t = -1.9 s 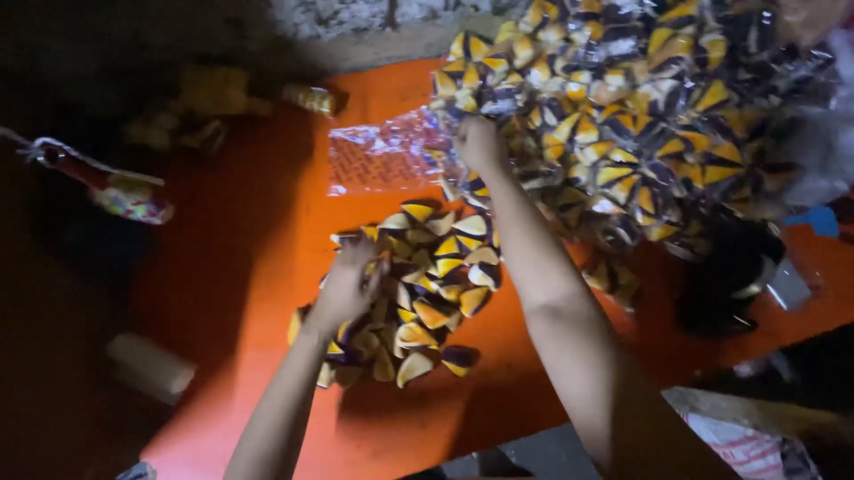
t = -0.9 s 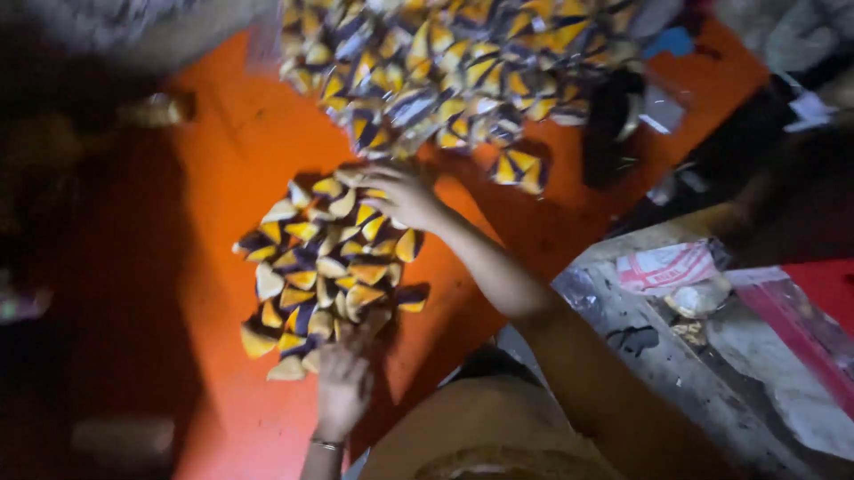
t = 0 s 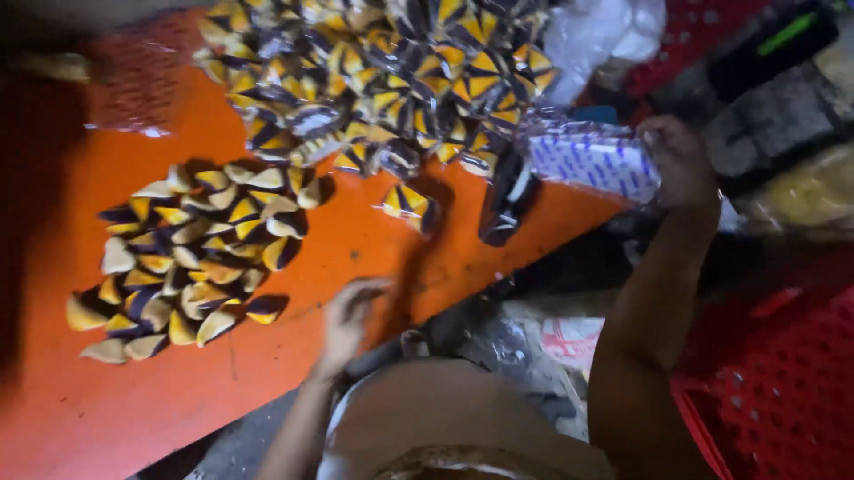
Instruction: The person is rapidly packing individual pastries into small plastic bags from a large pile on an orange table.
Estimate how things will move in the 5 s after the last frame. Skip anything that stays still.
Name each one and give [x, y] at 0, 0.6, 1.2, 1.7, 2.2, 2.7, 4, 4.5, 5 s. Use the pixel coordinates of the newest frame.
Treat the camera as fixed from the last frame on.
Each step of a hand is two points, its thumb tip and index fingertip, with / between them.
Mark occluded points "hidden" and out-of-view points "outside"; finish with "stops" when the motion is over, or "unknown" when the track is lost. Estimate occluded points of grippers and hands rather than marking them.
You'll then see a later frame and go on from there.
clear wrapper with blue print: [587, 157] [266, 299] [35, 313] [16, 313] stops
stack of small plastic bags: [594, 161] [242, 332] [63, 381] [59, 407] [67, 386] stops
small clear plastic bag: hidden hidden hidden outside [80, 382] [270, 383] [91, 472] [120, 467] [197, 397]
yellow and purple pastry: hidden hidden hidden hidden hidden hidden [177, 346] [242, 318] [223, 388]
left hand: [366, 299]/[383, 287] [181, 369]/[192, 351] [41, 467]/[34, 458] outside [32, 379]/[35, 380] [214, 404]/[223, 396] [47, 469]/[60, 450] [86, 462]/[106, 444] [215, 377]/[211, 365]
right hand: [650, 135]/[640, 135] [243, 260]/[242, 257] outside outside [78, 362]/[78, 345] [294, 320]/[295, 312] [153, 376]/[151, 346] [234, 324]/[245, 328] [223, 405]/[210, 410]

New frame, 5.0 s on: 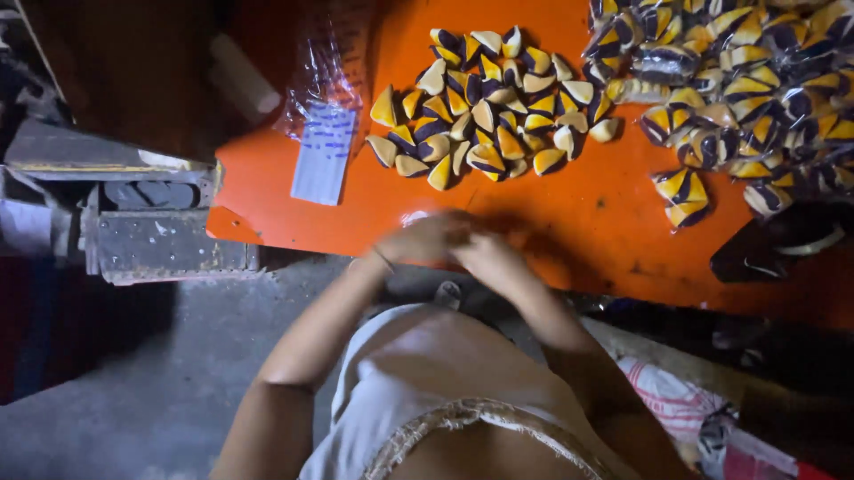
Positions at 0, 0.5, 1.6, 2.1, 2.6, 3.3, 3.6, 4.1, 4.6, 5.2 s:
small clear plastic bag: [434, 233] [471, 278] [337, 213] [355, 209] [429, 252] [297, 252] [284, 233] [314, 206] [400, 225] [619, 266]
yellow and purple pastry: [488, 244] [462, 305] [305, 223] [323, 226] [425, 275] [299, 278] [278, 259] [296, 228] [402, 249] hidden
yellow and purple pastry: hidden hidden [453, 145] [443, 151] [437, 240] [265, 260] [249, 232] [281, 195] [398, 214] hidden
yellow and purple pastry: hidden hidden hidden hidden [364, 152] [364, 152] [366, 141] [410, 195] [415, 224] [630, 277]
left hand: [448, 227]/[441, 214] [452, 261]/[464, 275] [312, 190]/[315, 194] [325, 190]/[327, 198] [440, 254]/[434, 236] [301, 248]/[288, 234] [283, 230]/[278, 209] [310, 205]/[316, 188] [425, 240]/[422, 207] [612, 267]/[586, 201]
right hand: [462, 255]/[453, 252] [468, 323]/[462, 302] [441, 144]/[463, 139] [443, 163]/[443, 149] [453, 252]/[449, 238] [383, 199]/[374, 183] [357, 171]/[339, 130] [400, 204]/[420, 185] [411, 238]/[416, 205] [652, 269]/[648, 272]

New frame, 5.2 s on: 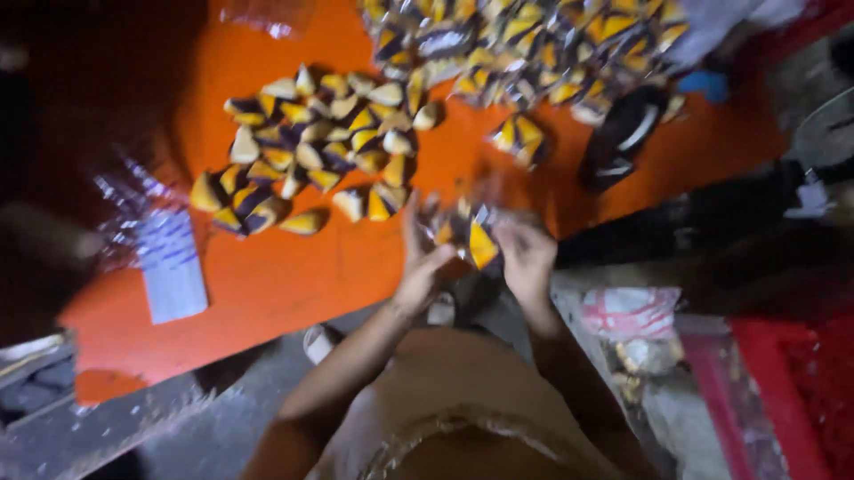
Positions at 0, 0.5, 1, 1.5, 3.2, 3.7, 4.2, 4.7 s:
stack of small plastic bags: [172, 264] [172, 264] [172, 264] [172, 264] [179, 250] [168, 253] [149, 247] [146, 241]
small clear plastic bag: [467, 237] [504, 285] [505, 288] [526, 281] hidden hidden hidden hidden
yellow and purple pastry: [482, 243] [504, 300] [507, 298] hidden hidden hidden hidden hidden
left hand: [452, 245]/[414, 194] [511, 285]/[505, 282] [515, 284]/[497, 261] [526, 260]/[518, 251] [180, 290]/[179, 289] [185, 286]/[154, 276] [118, 296]/[100, 289] [150, 267]/[139, 266]
right hand: [497, 226]/[496, 230] [509, 267]/[503, 263] [505, 282]/[502, 270] [527, 258]/[528, 270] [290, 137]/[285, 135] [162, 246]/[130, 224] [114, 201]/[95, 194] [163, 268]/[125, 251]

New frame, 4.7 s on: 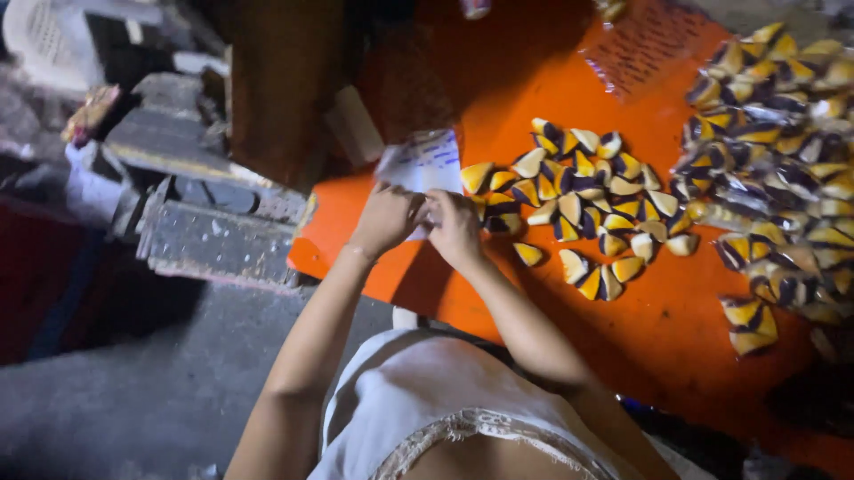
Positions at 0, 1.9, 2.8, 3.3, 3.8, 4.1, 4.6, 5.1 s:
small clear plastic bag: [420, 213] [552, 360] [624, 371] [506, 351] [497, 331] [502, 301] [516, 283] [576, 332]
yellow and purple pastry: hidden [590, 316] [608, 387] [494, 380] [479, 350] [475, 322] [486, 299] [564, 358]
yellow and purple pastry: hidden [594, 288] [594, 288] [580, 294] [584, 293] [583, 296] [579, 290] [572, 316]
yellow and purple pastry: hidden [575, 260] [575, 260] [575, 260] [575, 260] [599, 263] hidden hidden
left hand: [424, 215]/[415, 207] [545, 345]/[548, 335] [628, 354]/[604, 358] [501, 345]/[495, 350] [490, 313]/[487, 321] [498, 290]/[493, 290] [515, 272]/[508, 264] [593, 339]/[575, 308]
right hand: [429, 222]/[424, 195] [603, 328]/[598, 305] [604, 400]/[617, 380] [587, 299]/[586, 291] [585, 289]/[590, 277] [591, 281]/[600, 255] [577, 302]/[595, 283] [578, 326]/[590, 320]

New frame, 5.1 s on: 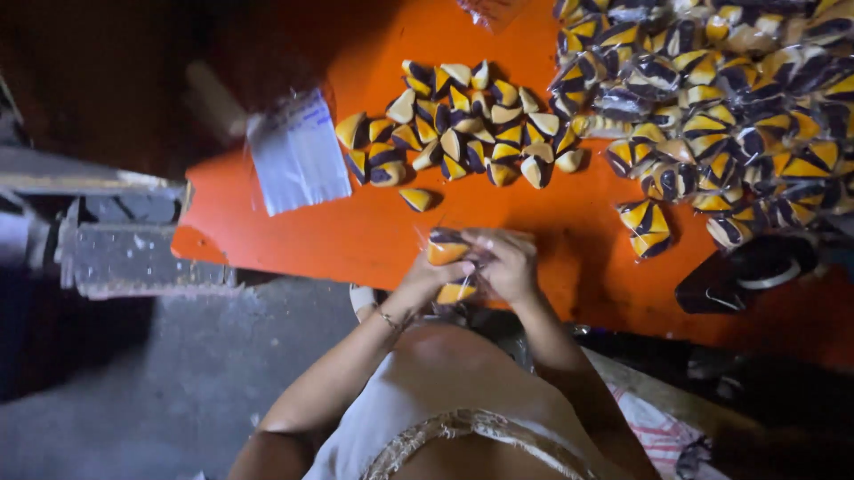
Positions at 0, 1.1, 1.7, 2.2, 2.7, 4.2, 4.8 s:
small clear plastic bag: [456, 264] [336, 233] [403, 218] [527, 238] [582, 352] [609, 323] [647, 326]
yellow and purple pastry: [455, 292] [316, 261] [395, 246] [506, 267] hidden hidden hidden
yellow and purple pastry: [447, 248] [304, 222] [400, 204] [495, 213] hidden hidden hidden
yellow and purple pastry: hidden [447, 147] [405, 228] [528, 242] [583, 353] hidden hidden
left hand: [474, 267]/[462, 243] [331, 225]/[329, 214] [422, 220]/[415, 195] [523, 229]/[519, 212] [598, 331]/[580, 333] [614, 303]/[632, 286] [651, 306]/[662, 288]
right hand: [453, 256]/[459, 247] [439, 148]/[456, 139] [412, 224]/[425, 191] [542, 257]/[555, 257] [595, 337]/[594, 334] [740, 290]/[741, 307] [657, 303]/[666, 295]

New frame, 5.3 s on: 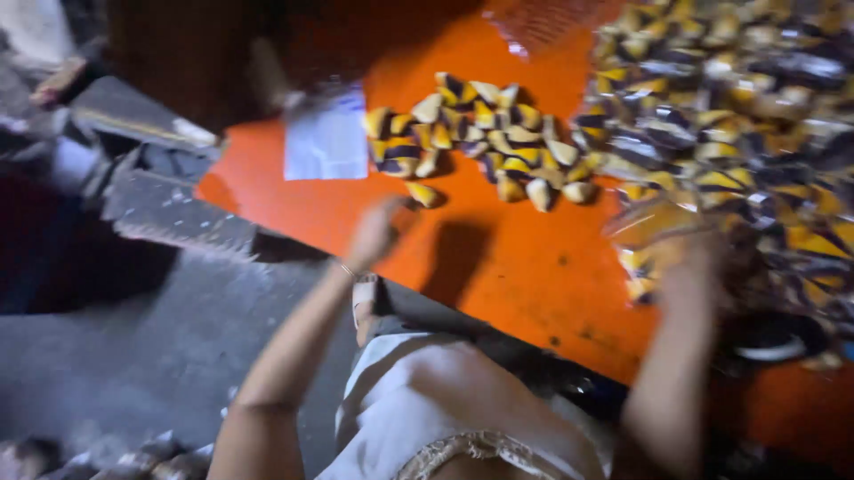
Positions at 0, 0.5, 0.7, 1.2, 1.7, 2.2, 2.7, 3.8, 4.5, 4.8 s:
small clear plastic bag: hidden [322, 154] [309, 149] [355, 162] [400, 236] [428, 253] [399, 222] [382, 204] [390, 225] [386, 213]
yellow and purple pastry: hidden hidden hidden hidden [481, 158] [487, 139] [381, 226] [367, 231] [367, 243] [380, 238]
yellow and purple pastry: hidden hidden hidden hidden hidden hidden hidden [528, 197] [482, 211] [380, 196]
left hand: [416, 216]/[421, 206] [311, 153]/[313, 153] [305, 153]/[303, 135] [347, 150]/[349, 143] [359, 218]/[378, 212] [386, 244]/[403, 232] [392, 198]/[386, 176] [355, 201]/[363, 213] [366, 207]/[374, 213] [402, 223]/[405, 200]
right hand: [678, 230]/[674, 207] [334, 169]/[333, 138] [332, 140]/[324, 127] [358, 165]/[369, 162] [468, 176]/[482, 154] [480, 154]/[477, 136] [375, 243]/[390, 215] [520, 194]/[533, 188] [465, 222]/[479, 198] [379, 214]/[386, 187]

